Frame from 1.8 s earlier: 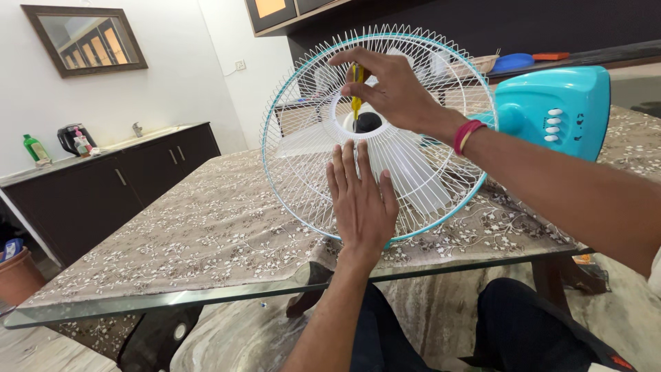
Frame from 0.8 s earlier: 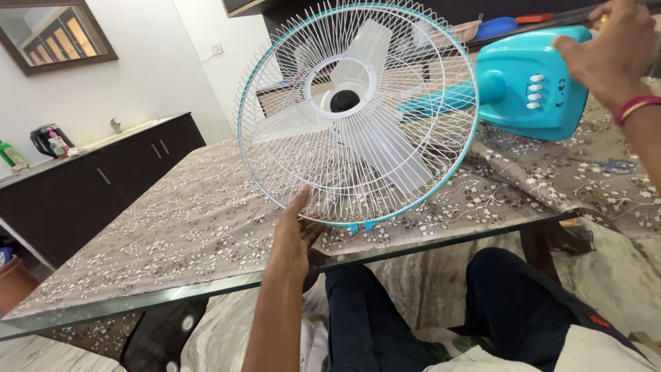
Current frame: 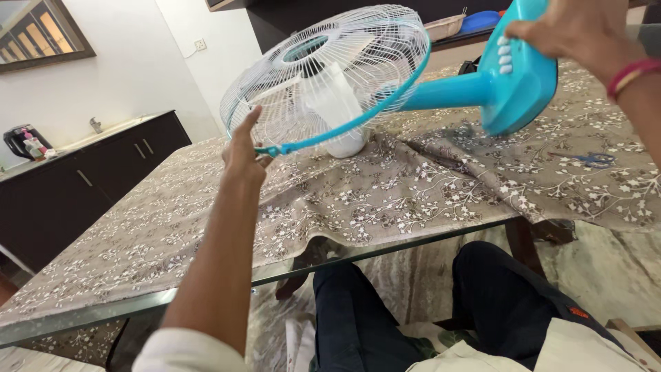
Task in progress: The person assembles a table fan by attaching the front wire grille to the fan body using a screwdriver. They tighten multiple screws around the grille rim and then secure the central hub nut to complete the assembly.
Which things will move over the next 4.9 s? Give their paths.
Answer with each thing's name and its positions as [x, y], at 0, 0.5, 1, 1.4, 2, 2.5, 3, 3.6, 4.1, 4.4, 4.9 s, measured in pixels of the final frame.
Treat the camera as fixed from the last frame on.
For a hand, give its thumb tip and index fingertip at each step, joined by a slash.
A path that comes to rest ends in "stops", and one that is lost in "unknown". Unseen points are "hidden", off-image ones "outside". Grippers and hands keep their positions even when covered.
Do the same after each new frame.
turquoise and white table fan: [393, 91] [359, 104] [343, 117] [337, 132] [323, 124] [313, 128] stops
yellow-handled screwdriver: hidden hidden hidden [470, 20] [423, 15] [406, 55] [409, 67] [480, 143] [468, 143] [424, 151] [391, 99]
left hand: [258, 109]/[252, 139] [216, 118]/[223, 141] [203, 148]/[224, 154] [198, 174]/[219, 175] [228, 159]/[213, 153] [307, 165]/[263, 123] [293, 172]/[307, 171] [307, 178]/[318, 168] [328, 173]/[326, 203] stops

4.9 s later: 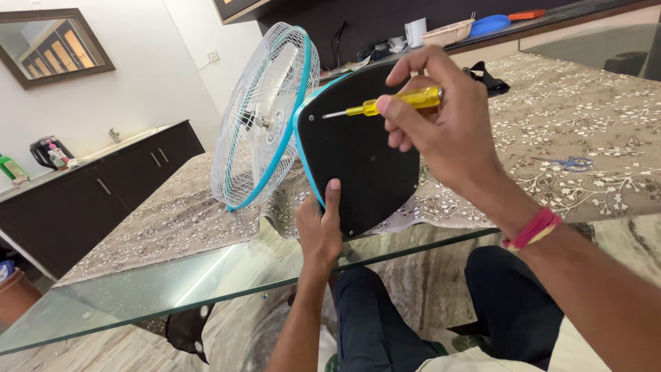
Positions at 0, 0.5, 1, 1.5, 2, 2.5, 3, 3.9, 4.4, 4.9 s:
yellow-handled screwdriver: [387, 104] [374, 123] [375, 119] [381, 113] [414, 78] [434, 47] [424, 65] [415, 82] [415, 89] [413, 89]
left hand: [335, 179]/[331, 206] [331, 169]/[323, 175] [312, 113]/[314, 114] [329, 103]/[320, 102] [342, 96]/[334, 98] [362, 91]/[350, 96] [360, 96]/[349, 98] stops
right hand: [382, 99]/[395, 89] [363, 116]/[381, 113] [366, 117]/[385, 111] [373, 112]/[385, 103] [411, 73]/[411, 71] [438, 43]/[438, 41] [439, 55]/[440, 49] [422, 78]/[434, 70] [420, 80]/[435, 81] [411, 83]/[425, 76]

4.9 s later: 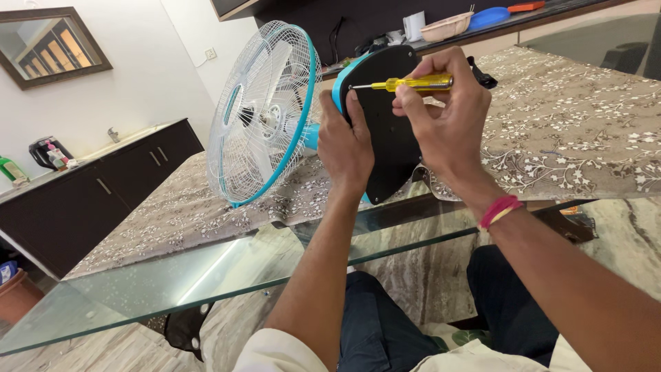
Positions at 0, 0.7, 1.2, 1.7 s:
left hand: [353, 93]/[339, 98] [352, 88]/[333, 84] stops
right hand: [400, 78]/[415, 71] [413, 102]/[411, 102] [396, 81]/[410, 72] [397, 77]/[409, 72]

